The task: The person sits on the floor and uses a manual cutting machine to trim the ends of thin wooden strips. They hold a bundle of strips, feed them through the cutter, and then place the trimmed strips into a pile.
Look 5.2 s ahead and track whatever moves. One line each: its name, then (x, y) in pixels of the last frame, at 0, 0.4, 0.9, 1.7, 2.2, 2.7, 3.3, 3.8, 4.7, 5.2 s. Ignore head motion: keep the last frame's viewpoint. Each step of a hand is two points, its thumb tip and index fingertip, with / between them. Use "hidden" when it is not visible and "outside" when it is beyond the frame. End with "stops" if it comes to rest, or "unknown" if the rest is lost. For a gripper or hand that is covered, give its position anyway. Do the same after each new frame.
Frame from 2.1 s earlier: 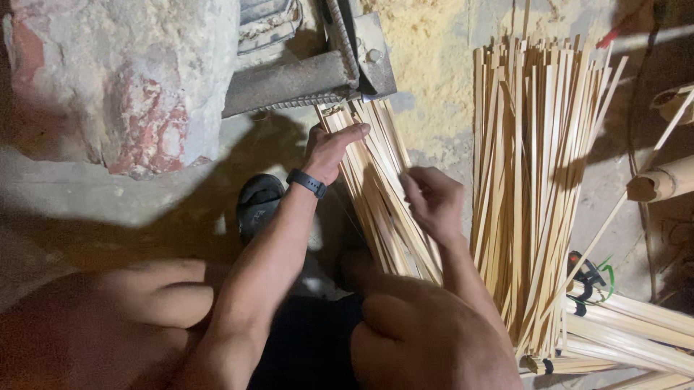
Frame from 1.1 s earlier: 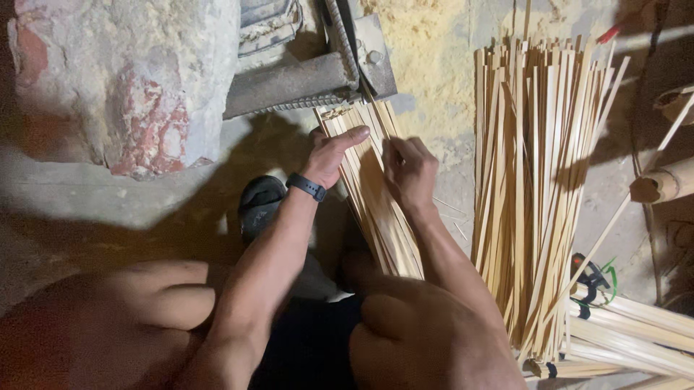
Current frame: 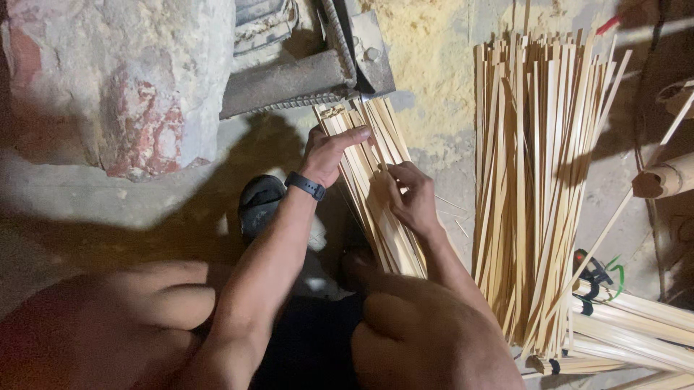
left hand: (364, 134)/(368, 131) (356, 131)/(363, 129) (362, 134)/(362, 122) (361, 135)/(362, 128) (366, 129)/(363, 124) (356, 135)/(339, 132) (357, 135)/(356, 131) (366, 136)/(363, 125) (357, 137)/(350, 126) (371, 137)/(365, 126)
right hand: (392, 173)/(385, 167) (376, 129)/(376, 132) (389, 150)/(384, 151) (389, 150)/(384, 142) (394, 165)/(394, 152) (380, 130)/(378, 119) (379, 127)/(376, 123) (388, 168)/(383, 161) (380, 134)/(376, 129) (384, 173)/(385, 168)

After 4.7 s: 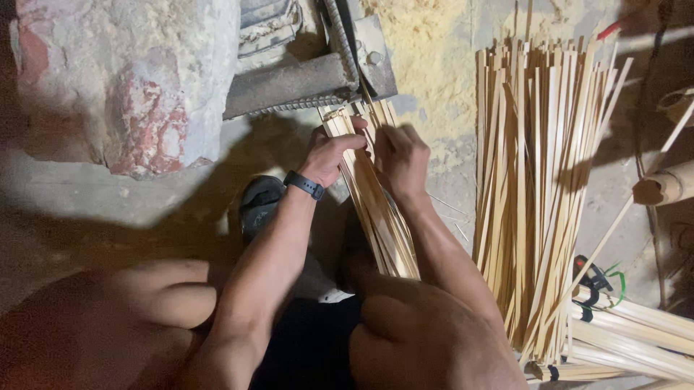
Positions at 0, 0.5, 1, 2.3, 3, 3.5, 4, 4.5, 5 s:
left hand: (359, 140)/(352, 128) (373, 139)/(367, 129) (365, 139)/(363, 133) (359, 137)/(364, 134) (361, 135)/(355, 125) (370, 134)/(370, 128) (355, 147)/(357, 140) (362, 142)/(368, 136) (364, 139)/(367, 134)
right hand: (382, 137)/(378, 132) (385, 176)/(386, 171) (393, 168)/(392, 167) (386, 140)/(383, 140) (384, 142)/(382, 147) (385, 165)/(385, 161) (387, 142)/(389, 145) (391, 151)/(386, 153) (396, 162)/(397, 151)

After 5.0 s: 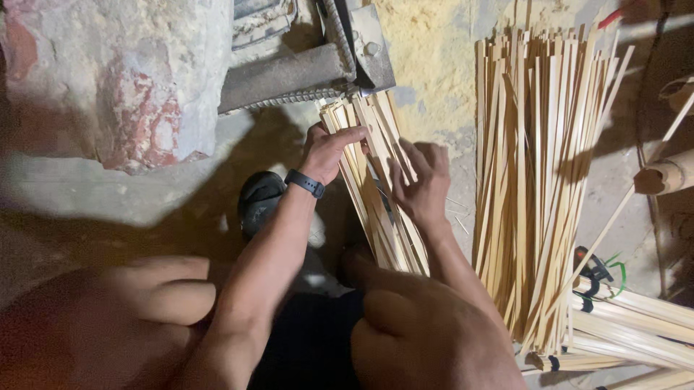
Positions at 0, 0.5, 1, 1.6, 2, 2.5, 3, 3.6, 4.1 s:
left hand: (362, 132)/(365, 127) (361, 128)/(365, 132) (362, 128)/(361, 126) (356, 134)/(346, 131) (364, 133)/(366, 120) (367, 133)/(356, 131) (355, 129)/(338, 124) (355, 128)/(338, 124) (363, 134)/(366, 121)
right hand: (394, 155)/(395, 144) (389, 150)/(387, 150) (387, 144)/(387, 132) (384, 129)/(380, 121) (387, 149)/(383, 145) (394, 160)/(393, 148) (379, 118)/(376, 116) (377, 121)/(374, 120) (390, 150)/(386, 151)

